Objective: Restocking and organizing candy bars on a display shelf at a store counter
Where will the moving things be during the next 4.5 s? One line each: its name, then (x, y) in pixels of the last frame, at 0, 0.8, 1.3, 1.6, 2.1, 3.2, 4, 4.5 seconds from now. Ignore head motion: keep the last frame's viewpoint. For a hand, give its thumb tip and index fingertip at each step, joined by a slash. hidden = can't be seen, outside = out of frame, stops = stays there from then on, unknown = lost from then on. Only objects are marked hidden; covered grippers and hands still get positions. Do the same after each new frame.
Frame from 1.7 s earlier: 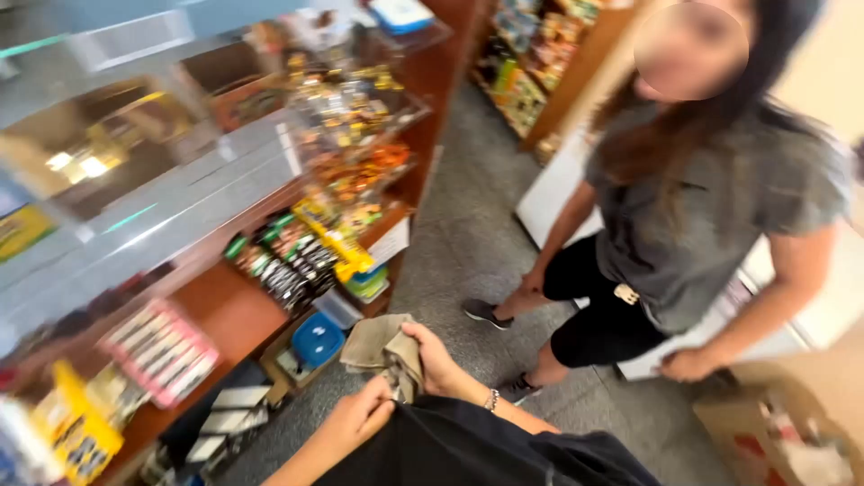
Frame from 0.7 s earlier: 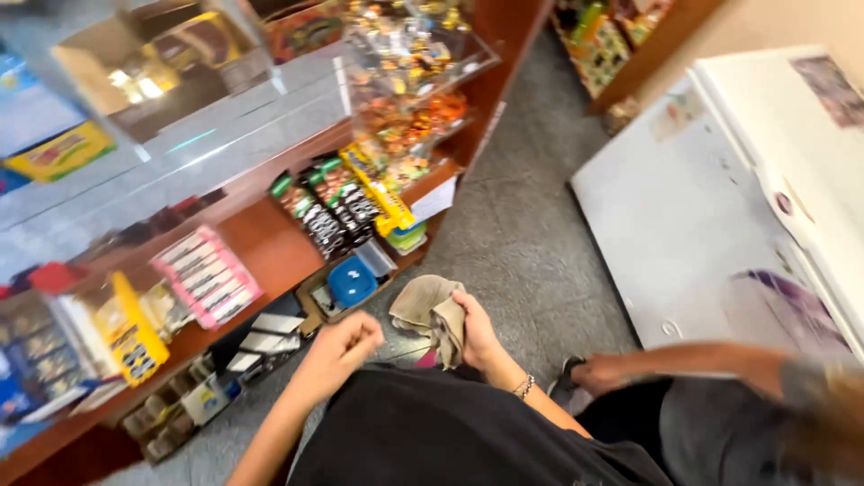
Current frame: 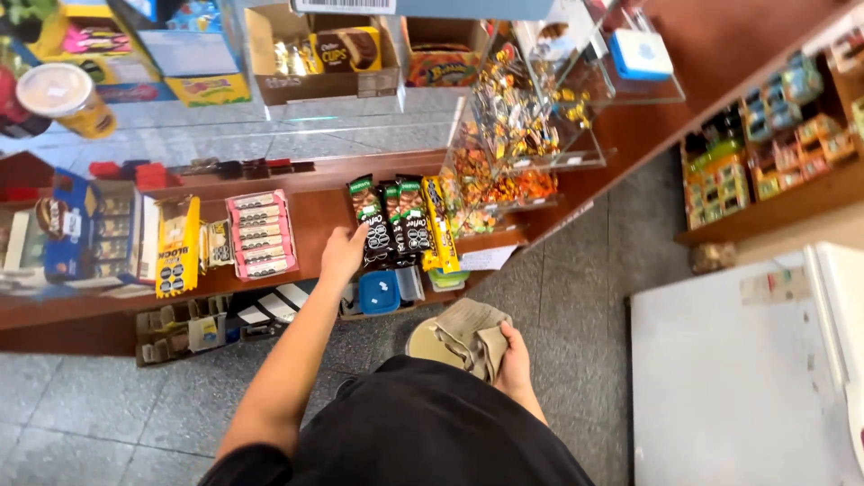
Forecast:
grey-beige cleaning cloth: (473, 333) (511, 309) (444, 331) (371, 268) (308, 242) stops
stack of green-and-black Cofler bars: (369, 219) (353, 247) (323, 359) (263, 348) (287, 303) (456, 324) (416, 283) (345, 289)
left hand: (372, 224)/(352, 233) (369, 257)/(366, 248) (327, 365)/(327, 339) (262, 350)/(265, 328) (289, 303)/(290, 291) (424, 218)/(383, 211) (407, 285)/(409, 267) (362, 282)/(328, 269)
right hand: (501, 319)/(486, 321) (536, 293)/(508, 294) (451, 292)/(436, 301) (381, 247)/(374, 246) (291, 336)/(298, 299) (463, 335)/(463, 329) (426, 294)/(434, 276) (362, 315)/(368, 284)

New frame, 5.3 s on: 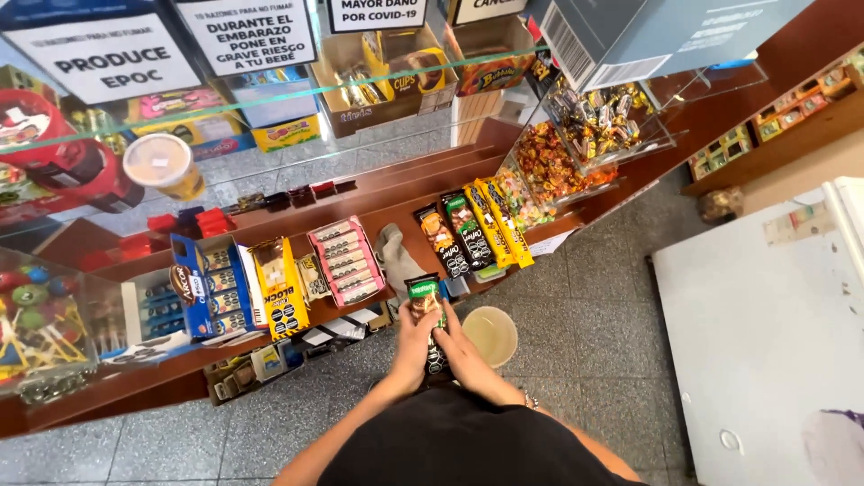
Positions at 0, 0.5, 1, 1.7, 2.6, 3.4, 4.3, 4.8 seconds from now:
stack of green-and-black Cofler bars: (428, 317) (437, 311) (448, 269) (396, 229) (406, 241) (422, 246) (478, 255) (490, 268)
left hand: (440, 310)/(418, 297) (453, 296)/(424, 287) (429, 273)/(430, 261) (411, 277)/(405, 245) (428, 279)/(406, 253) (418, 248)/(399, 248) (481, 262)/(457, 225) (486, 278)/(468, 247)
right hand: (435, 327)/(442, 296) (438, 326)/(449, 291) (443, 274)/(457, 249) (396, 243)/(410, 219) (402, 247)/(413, 230) (409, 255)/(425, 235) (483, 267)/(494, 230) (497, 280)/(509, 242)

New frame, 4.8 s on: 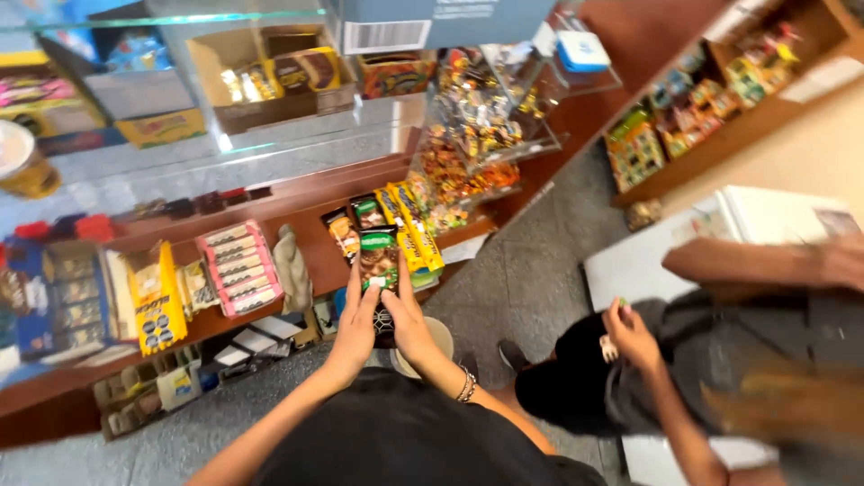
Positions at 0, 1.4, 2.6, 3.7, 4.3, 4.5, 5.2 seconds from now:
stack of green-and-black Cofler bars: (379, 277) (271, 376) (389, 310) (386, 292) (317, 191) (315, 173) (299, 159)
left hand: (373, 287)/(358, 256) (245, 382)/(263, 345) (377, 360)/(404, 352) (379, 316)/(382, 287) (301, 195)/(325, 179) (291, 193)/(323, 160) (296, 166)/(301, 148)
right hand: (384, 289)/(400, 250) (243, 393)/(301, 349) (395, 304)/(391, 299) (414, 291)/(404, 274) (419, 358)/(400, 353) (422, 372)/(407, 366) (381, 369)/(370, 368)

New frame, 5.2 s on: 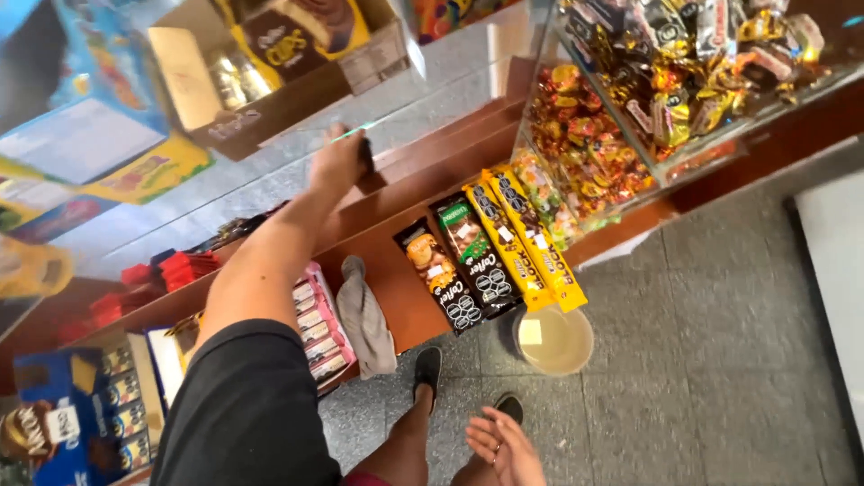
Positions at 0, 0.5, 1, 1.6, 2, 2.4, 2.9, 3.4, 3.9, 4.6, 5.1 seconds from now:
stack of green-and-black Cofler bars: (363, 155) (359, 165) (359, 169) (361, 171) (354, 174) (350, 173) (350, 178) (350, 175) (356, 180) (340, 172) (340, 172)
orange-and-black Cofler bar: (437, 275) (437, 275) (437, 275) (437, 275) (437, 275) (437, 275) (437, 275) (437, 275) (437, 275) (437, 312) (416, 292)
left hand: (361, 166)/(363, 138) (343, 166)/(351, 155) (344, 171)/(351, 160) (339, 172)/(350, 165) (338, 169)/(359, 142) (331, 168)/(341, 165) (322, 178)/(369, 161) (322, 163)/(370, 154) (346, 169)/(370, 154) (427, 292)/(415, 254) (476, 347)/(488, 292)
right hand: (500, 420)/(486, 410) (501, 408)/(486, 397) (499, 408)/(487, 396) (498, 410)/(486, 398) (496, 415)/(488, 400) (499, 413)/(492, 399) (505, 420)/(498, 405) (501, 417)/(494, 400) (501, 420)/(498, 403) (478, 355)/(468, 340) (462, 354)/(460, 343)

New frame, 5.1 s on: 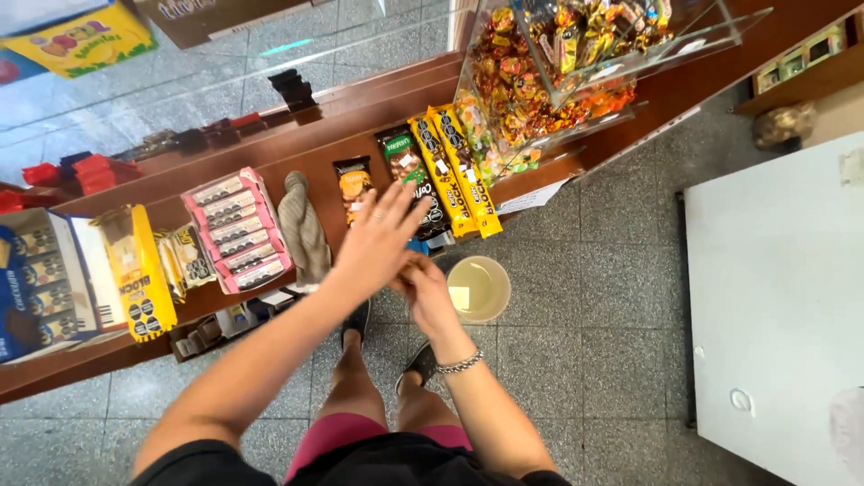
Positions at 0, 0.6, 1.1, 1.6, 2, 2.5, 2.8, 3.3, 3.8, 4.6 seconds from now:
green-and-black Cofler bar: (410, 175) (415, 208) (363, 120) (340, 72) (336, 77) (331, 90) (324, 83) stops
left hand: (414, 250)/(429, 200) (425, 259)/(429, 216) (353, 166)/(370, 138) (319, 72)/(333, 69) (339, 90)/(333, 77) (331, 91)/(333, 88) (300, 66)/(304, 69) (293, 85)/(279, 81) (275, 68)/(279, 72) (308, 76)/(313, 82)
right hand: (400, 263)/(399, 254) (446, 264)/(425, 258) (410, 221)/(402, 186) (409, 187)/(405, 161) (407, 179)/(407, 155) (402, 175)/(400, 149) (401, 178)/(402, 154) (399, 180)/(402, 155) stops

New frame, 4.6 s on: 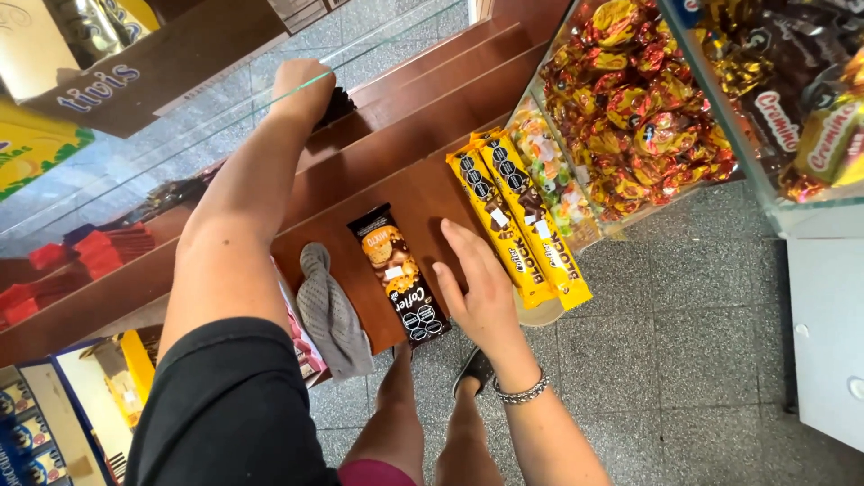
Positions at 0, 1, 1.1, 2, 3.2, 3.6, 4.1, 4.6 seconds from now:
orange-and-black Cofler bar: (398, 274) (398, 274) (398, 274) (365, 111) stops
long yellow Cofler Block bar: (501, 227) (501, 227) (501, 227) (501, 227) (501, 227) (491, 215) (459, 270) (431, 256)
left hand: (308, 90)/(315, 96) (349, 134)/(347, 132) (386, 191)/(383, 195) (356, 153)/(364, 94) (489, 138)/(475, 114) (478, 175)/(449, 121) (438, 242)/(423, 194) (453, 306)/(474, 278)
right hand: (441, 264)/(442, 227) (457, 263)/(444, 229) (464, 261)/(445, 229) (465, 275)/(444, 240) (549, 337)/(589, 314) (541, 286)/(558, 260) (479, 318)/(467, 305) (474, 310)/(455, 277)

